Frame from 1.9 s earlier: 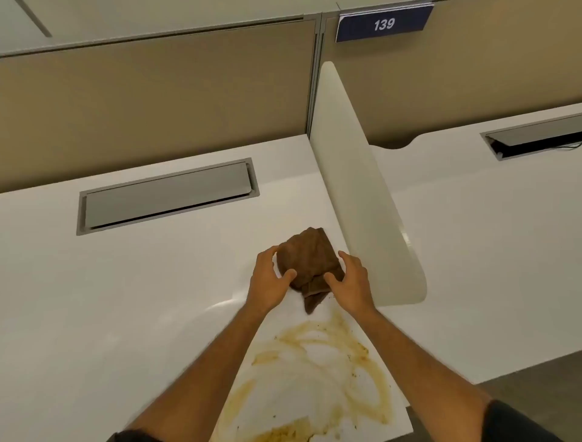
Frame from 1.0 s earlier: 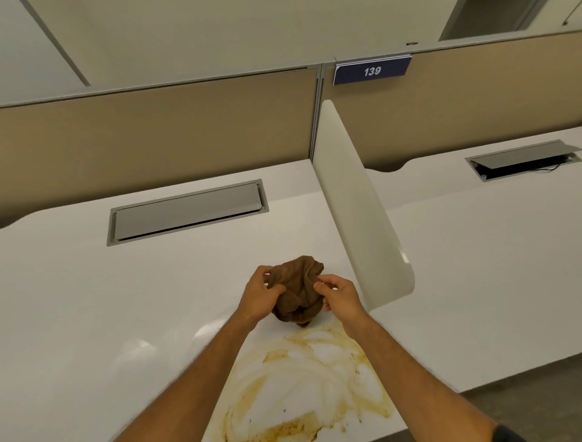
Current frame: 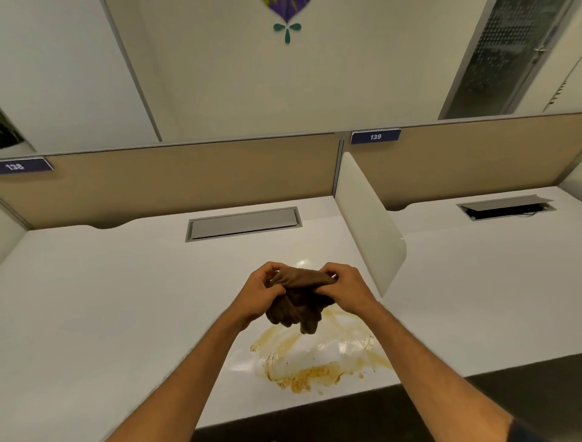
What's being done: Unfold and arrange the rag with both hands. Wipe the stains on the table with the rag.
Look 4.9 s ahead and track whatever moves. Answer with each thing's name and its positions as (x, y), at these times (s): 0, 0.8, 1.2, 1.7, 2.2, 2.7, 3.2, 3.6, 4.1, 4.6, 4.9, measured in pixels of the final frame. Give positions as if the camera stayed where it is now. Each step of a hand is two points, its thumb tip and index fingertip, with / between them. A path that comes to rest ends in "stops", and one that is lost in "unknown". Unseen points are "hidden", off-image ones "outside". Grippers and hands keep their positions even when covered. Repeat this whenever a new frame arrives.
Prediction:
brown rag: (298, 295) (351, 363) (321, 361) (255, 365) (250, 386) (254, 389) (244, 388) (253, 377) (305, 365) (284, 385) (274, 371)
left hand: (281, 285)/(289, 270) (343, 373)/(340, 342) (291, 341)/(299, 344) (247, 343)/(256, 332) (243, 358)/(247, 331) (250, 402)/(260, 341) (247, 398)/(251, 365) (260, 372)/(262, 351) (262, 358)/(259, 330) (228, 366)/(237, 329) (235, 363)/(242, 329)
right hand: (316, 288)/(318, 284) (351, 336)/(331, 331) (328, 336)/(319, 330) (261, 375)/(258, 352) (250, 380)/(264, 368) (249, 384)/(264, 370) (238, 432)/(235, 358) (269, 398)/(252, 346) (306, 360)/(305, 349) (287, 378)/(294, 366) (266, 372)/(290, 357)

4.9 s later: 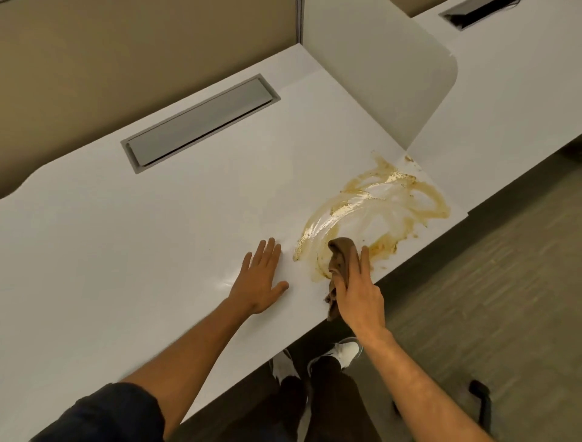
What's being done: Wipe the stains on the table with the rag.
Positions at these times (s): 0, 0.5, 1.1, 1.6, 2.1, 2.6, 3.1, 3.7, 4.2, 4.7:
brown rag: (341, 271) (328, 270) (310, 241) (300, 269) (329, 242) (315, 228) (299, 250) (326, 310) (315, 232) (309, 213)
left hand: (287, 280)/(276, 245) (281, 282)/(272, 251) (281, 280)/(265, 247) (282, 281)/(263, 246) (282, 283)/(261, 247) (283, 282)/(264, 247) (280, 281)/(264, 248) (282, 283)/(263, 248) (276, 278)/(260, 246) (267, 263)/(255, 228)
right hand: (333, 276)/(350, 250) (309, 276)/(331, 251) (294, 245)/(301, 224) (287, 281)/(290, 255) (327, 239)/(338, 216) (303, 229)/(330, 208) (294, 264)/(288, 237) (331, 314)/(323, 291) (306, 235)/(331, 213) (299, 216)/(317, 195)

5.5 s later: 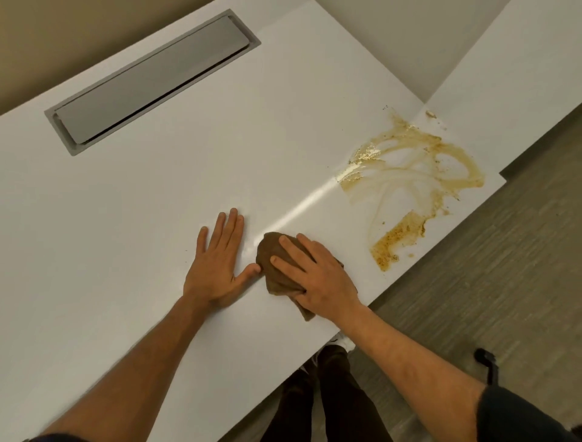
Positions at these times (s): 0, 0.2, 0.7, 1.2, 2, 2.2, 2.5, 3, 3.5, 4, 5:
brown rag: (289, 269) (314, 283) (399, 242) (375, 240) (344, 300) (364, 309) (401, 247) (365, 215) (338, 166) (318, 216) (390, 240)
left hand: (258, 262)/(239, 218) (262, 269)/(245, 222) (310, 248)/(296, 202) (303, 241)/(296, 203) (304, 240)/(295, 203) (304, 240)/(295, 203) (304, 242)/(295, 202) (307, 241)/(294, 201) (307, 241)/(294, 201) (306, 238)/(285, 194) (308, 244)/(290, 200)
right hand: (290, 287)/(276, 257) (323, 298)/(311, 266) (404, 248)/(416, 218) (365, 257)/(380, 220) (349, 319)/(326, 299) (373, 319)/(362, 295) (396, 248)/(411, 213) (352, 224)/(380, 189) (336, 171)/(345, 141) (317, 230)/(312, 201) (383, 242)/(385, 217)

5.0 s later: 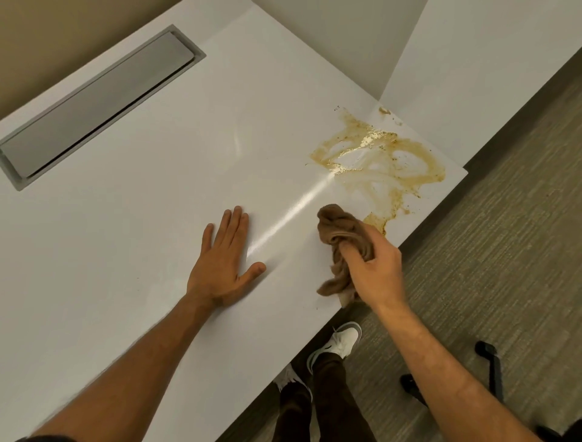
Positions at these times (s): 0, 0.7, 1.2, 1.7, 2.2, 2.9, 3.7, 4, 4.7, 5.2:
brown rag: (344, 250) (309, 167) (265, 166) (286, 247) (308, 322) (385, 252) (376, 212) (374, 212) (342, 269) (312, 296)
left hand: (263, 261)/(243, 215) (264, 256)/(244, 213) (263, 253)/(237, 210) (262, 257)/(238, 212) (263, 261)/(247, 216) (292, 242)/(281, 196) (296, 241)/(280, 197) (296, 241)/(280, 197) (292, 241)/(280, 198) (287, 235)/(279, 198)
right hand: (337, 252)/(337, 225) (303, 163)/(325, 141) (258, 190)/(255, 150) (286, 267)/(276, 229) (314, 336)/(301, 305) (384, 246)/(404, 221) (362, 226)/(376, 185) (355, 234)/(370, 190) (337, 278)/(346, 242) (306, 320)/(289, 296)

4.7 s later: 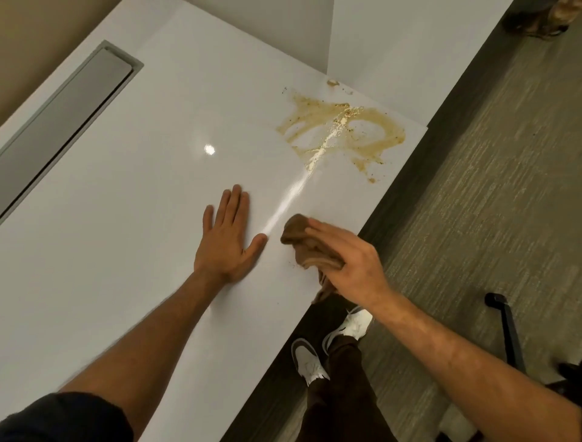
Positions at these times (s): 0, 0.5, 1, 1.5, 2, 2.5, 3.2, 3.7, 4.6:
brown rag: (311, 251) (291, 283) (359, 248) (370, 172) (340, 162) (297, 186) (285, 123) (263, 162) (319, 125)
right hand: (308, 261)/(310, 224) (290, 308)/(267, 288) (359, 242)/(350, 221) (354, 187)/(370, 151) (319, 174)/(332, 137) (290, 169)/(282, 148) (280, 144)/(284, 103) (258, 181)/(247, 155) (316, 111)/(328, 80)

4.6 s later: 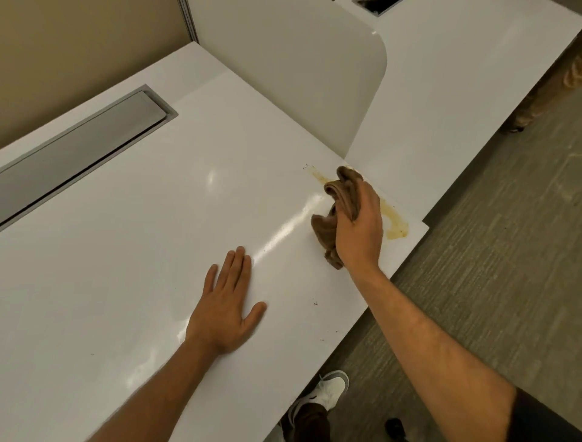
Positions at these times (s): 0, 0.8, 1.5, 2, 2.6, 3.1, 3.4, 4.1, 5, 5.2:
brown rag: (338, 214) (289, 178) (310, 196) (251, 166) (255, 237) (333, 360) (376, 320) (254, 388) (412, 282) (408, 244)
left hand: (261, 300)/(245, 256) (263, 300)/(246, 257) (262, 299)/(246, 256) (262, 299)/(245, 257) (262, 297)/(233, 252) (267, 303)/(243, 255) (265, 304)/(244, 257) (255, 295)/(246, 259) (323, 252)/(311, 211) (318, 243)/(308, 205)
right hand: (338, 202)/(353, 178) (289, 188)/(285, 153) (302, 184)/(328, 161) (257, 168)/(253, 138) (259, 234)/(237, 221) (334, 353)/(319, 344) (376, 311)/(375, 293) (241, 418)/(247, 380) (411, 274)/(426, 250) (397, 243)/(423, 221)

